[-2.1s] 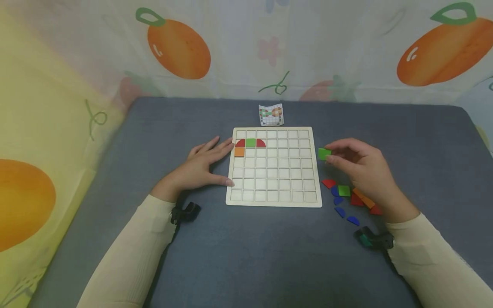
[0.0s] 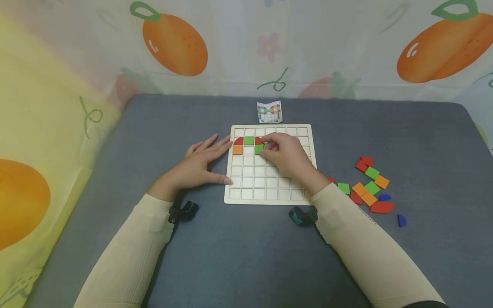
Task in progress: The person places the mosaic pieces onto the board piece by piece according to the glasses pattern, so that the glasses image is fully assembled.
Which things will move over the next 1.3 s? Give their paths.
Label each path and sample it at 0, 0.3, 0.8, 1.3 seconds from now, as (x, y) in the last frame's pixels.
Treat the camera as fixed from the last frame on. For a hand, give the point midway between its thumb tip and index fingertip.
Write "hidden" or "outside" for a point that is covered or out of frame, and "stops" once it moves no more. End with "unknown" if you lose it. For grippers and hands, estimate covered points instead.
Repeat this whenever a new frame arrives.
right hand: (255, 147) (256, 143) (269, 123) (298, 109)

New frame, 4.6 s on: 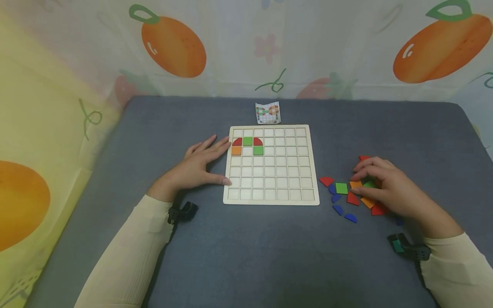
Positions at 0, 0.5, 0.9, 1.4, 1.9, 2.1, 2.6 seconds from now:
orange square tile: (356, 185) (356, 176) (356, 169) (350, 166) (324, 152) (313, 151) (288, 143)
right hand: (348, 189) (351, 177) (353, 170) (347, 168) (321, 153) (310, 150) (285, 143)

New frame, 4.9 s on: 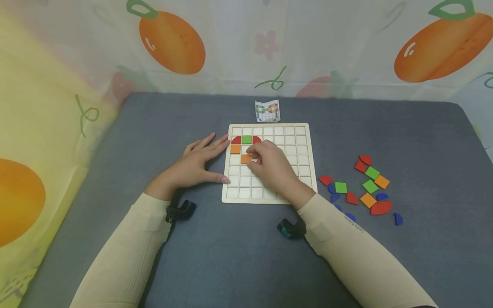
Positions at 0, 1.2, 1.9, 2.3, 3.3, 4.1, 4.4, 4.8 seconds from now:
red quarter-circle tile: (366, 159) (366, 159) (366, 159) (366, 159) (365, 159) (363, 156) (363, 148) (354, 147)
right hand: (244, 159) (275, 118) (343, 126) (372, 128) (360, 160) (360, 157) (358, 150) (345, 150)

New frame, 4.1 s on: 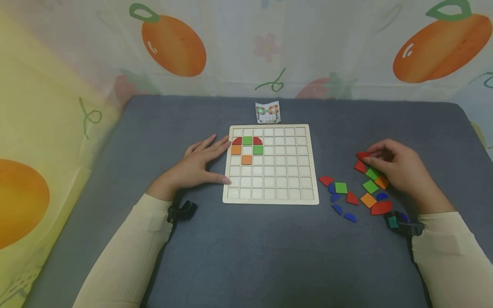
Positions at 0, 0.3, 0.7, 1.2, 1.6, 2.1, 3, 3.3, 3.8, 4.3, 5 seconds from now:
red quarter-circle tile: (363, 156) (363, 148) (354, 147) (326, 154) (296, 156) (257, 157) (236, 160) stops
right hand: (360, 157) (358, 150) (345, 150) (320, 157) (292, 161) (253, 161) (231, 161) (233, 158) (232, 153) (258, 124) (309, 111)

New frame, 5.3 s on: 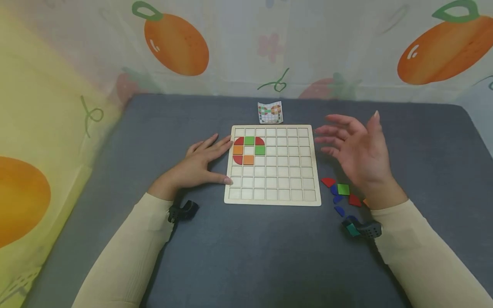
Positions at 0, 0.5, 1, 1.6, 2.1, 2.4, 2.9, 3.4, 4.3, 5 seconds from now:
red quarter-circle tile: hidden (363, 168) (363, 168) (363, 165) (363, 156) (359, 155) (350, 152) (330, 150) (270, 156) (259, 160)
right hand: (340, 116) (376, 131) (358, 153) (353, 166) (357, 156) (355, 152) (346, 151) (325, 148) (267, 156) (256, 158)

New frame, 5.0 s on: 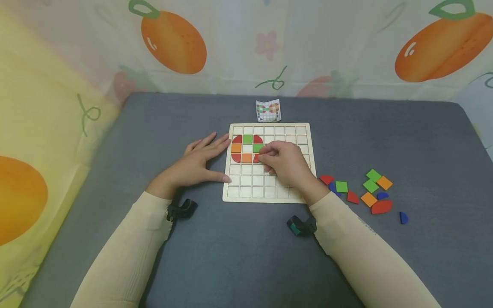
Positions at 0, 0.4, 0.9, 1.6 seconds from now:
right hand: (255, 157) (254, 151) (256, 144) (293, 132)

